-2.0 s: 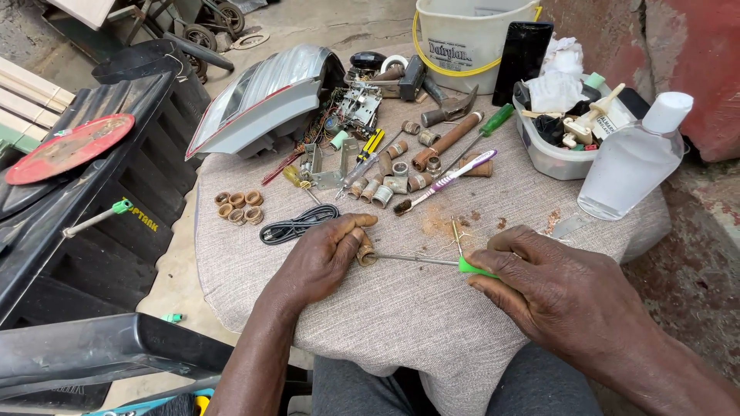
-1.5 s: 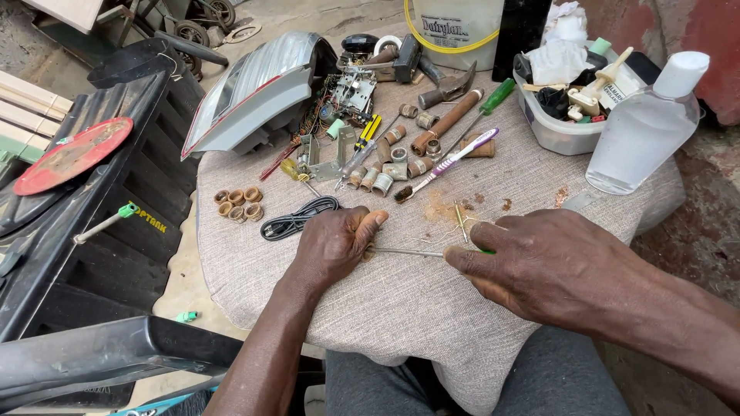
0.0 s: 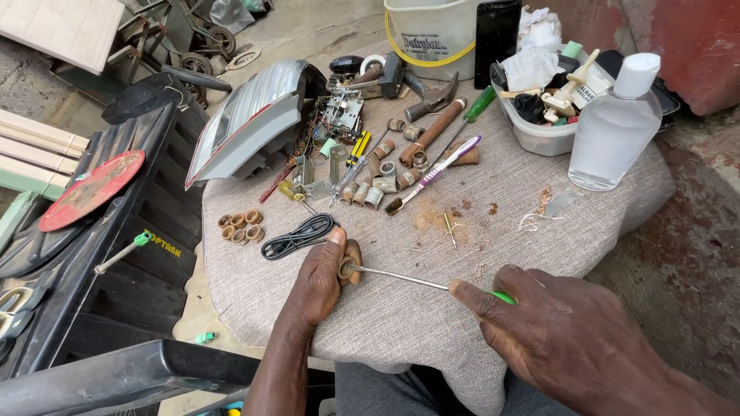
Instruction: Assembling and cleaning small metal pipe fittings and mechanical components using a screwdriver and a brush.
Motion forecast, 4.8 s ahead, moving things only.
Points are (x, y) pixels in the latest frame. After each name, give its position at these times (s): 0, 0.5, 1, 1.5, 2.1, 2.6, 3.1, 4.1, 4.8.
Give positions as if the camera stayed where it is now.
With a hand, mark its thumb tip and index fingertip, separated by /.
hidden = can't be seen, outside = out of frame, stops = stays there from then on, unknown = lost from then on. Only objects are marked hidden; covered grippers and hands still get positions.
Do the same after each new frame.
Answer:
small rusty pipe fitting: (348, 268) (360, 273) (320, 268) (328, 264) (317, 269) (325, 266) (319, 271) (341, 248) (327, 249)
long flathead screwdriver with bright green handle: (449, 289) (444, 300) (410, 318) (422, 291) (408, 303) (420, 300) (410, 303) (438, 286) (408, 306)
left hand: (339, 228)/(357, 282) (357, 234)/(357, 290) (304, 229)/(334, 277) (303, 222)/(338, 280) (295, 226)/(327, 284) (299, 224)/(335, 283) (309, 227)/(330, 288) (319, 218)/(357, 253) (300, 220)/(344, 250)
right hand: (491, 326)/(459, 290) (494, 340)/(454, 304) (438, 328)/(418, 330) (465, 325)/(437, 296) (435, 323)/(415, 307) (462, 336)/(434, 307) (438, 328)/(420, 304) (467, 303)/(446, 287) (435, 319)/(408, 328)

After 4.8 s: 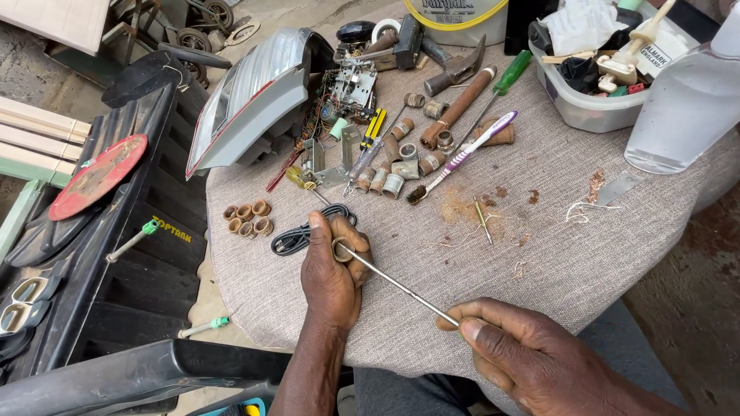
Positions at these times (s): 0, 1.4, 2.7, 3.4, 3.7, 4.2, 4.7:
small rusty pipe fitting: (342, 248) (349, 241) (359, 246) (371, 266) (338, 262) (357, 251) (382, 243)
long flathead screwdriver with bright green handle: (435, 310) (448, 295) (466, 281) (479, 300) (444, 311) (476, 278) (493, 272)
left hand: (311, 216)/(361, 248) (333, 213)/(378, 213) (326, 212)/(369, 254) (365, 222)/(378, 278) (328, 223)/(356, 275) (332, 211)/(365, 263) (362, 213)/(388, 264)
right hand: (468, 326)/(435, 333) (475, 316)/(441, 293) (500, 311)/(472, 269) (523, 343)/(491, 297) (480, 330)/(438, 309) (526, 320)/(491, 267) (557, 331)/(512, 273)

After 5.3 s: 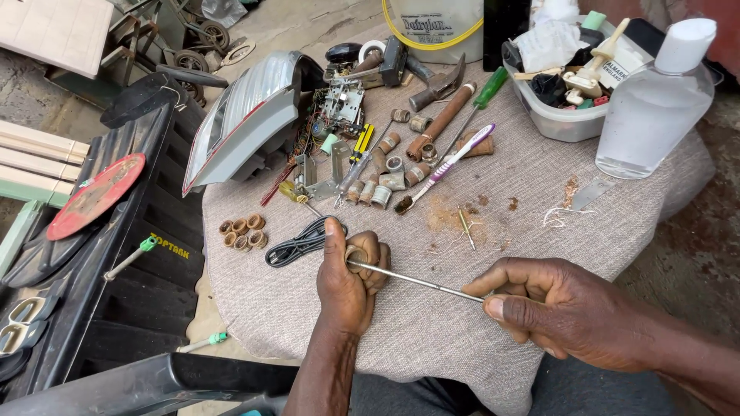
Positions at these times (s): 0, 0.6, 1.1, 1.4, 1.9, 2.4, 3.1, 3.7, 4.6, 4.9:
small rusty pipe fitting: (354, 258) (387, 256) (346, 235) (327, 233) (328, 232) (331, 231) (348, 228) (349, 223) (357, 238) (359, 232)
long flathead screwdriver with bright green handle: (456, 292) (507, 200) (497, 211) (471, 252) (467, 256) (467, 254) (468, 251) (459, 265) (465, 278) (465, 278)
left hand: (326, 222)/(365, 275) (405, 255)/(401, 238) (327, 219)/(357, 224) (303, 218)/(343, 221) (305, 213)/(346, 218) (307, 213)/(345, 216) (335, 215)/(359, 213) (334, 212)/(359, 209) (339, 216)/(375, 227) (342, 219)/(375, 216)
right hand: (492, 304)/(459, 296) (534, 236)/(525, 213) (527, 243)/(516, 220) (513, 276)/(499, 249) (508, 277)/(492, 251) (506, 274)/(490, 247) (506, 270)/(494, 247) (496, 276)/(483, 257) (549, 145)/(524, 166) (547, 145)/(520, 171)

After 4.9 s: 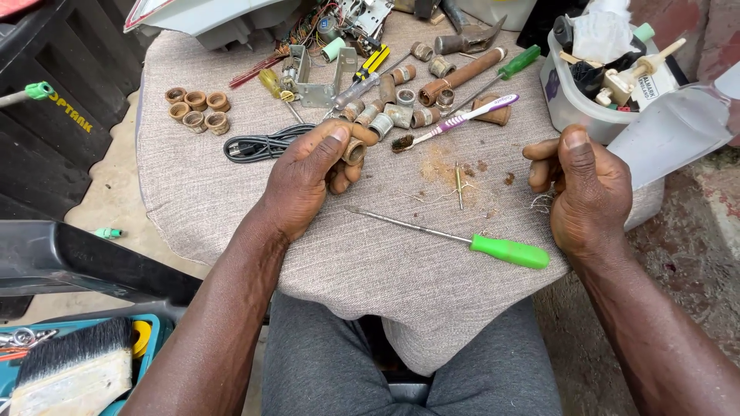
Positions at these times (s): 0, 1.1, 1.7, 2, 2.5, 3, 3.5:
small rusty pipe fitting: (354, 153) (354, 158) (340, 144) (371, 54) (389, 8) (388, 10) (387, 16)
left hand: (343, 129)/(375, 142) (345, 130)/(368, 148) (326, 116)/(355, 128) (353, 16)/(382, 45) outside outside outside/(397, 3)
right hand: (577, 131)/(529, 151) (566, 134)/(521, 156) (555, 134)/(518, 155) (548, 42)/(521, 67) (495, 65)/(486, 65) (544, 82)/(555, 63) (666, 110)/outside

